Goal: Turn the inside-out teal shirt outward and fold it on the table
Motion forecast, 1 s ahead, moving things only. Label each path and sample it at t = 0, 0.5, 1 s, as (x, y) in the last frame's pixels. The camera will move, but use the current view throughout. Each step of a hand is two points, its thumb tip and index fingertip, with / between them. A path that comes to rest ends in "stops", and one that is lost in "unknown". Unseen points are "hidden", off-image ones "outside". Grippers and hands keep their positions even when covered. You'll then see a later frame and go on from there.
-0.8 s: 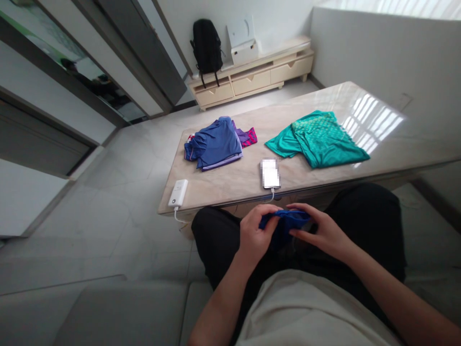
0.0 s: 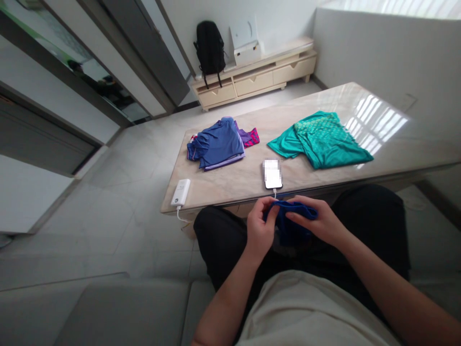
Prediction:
left hand: (277, 205)/(277, 203) (275, 210)/(278, 199) (271, 213)/(273, 210)
right hand: (288, 214)/(286, 208) (292, 208)/(287, 205) (296, 203)/(293, 201)

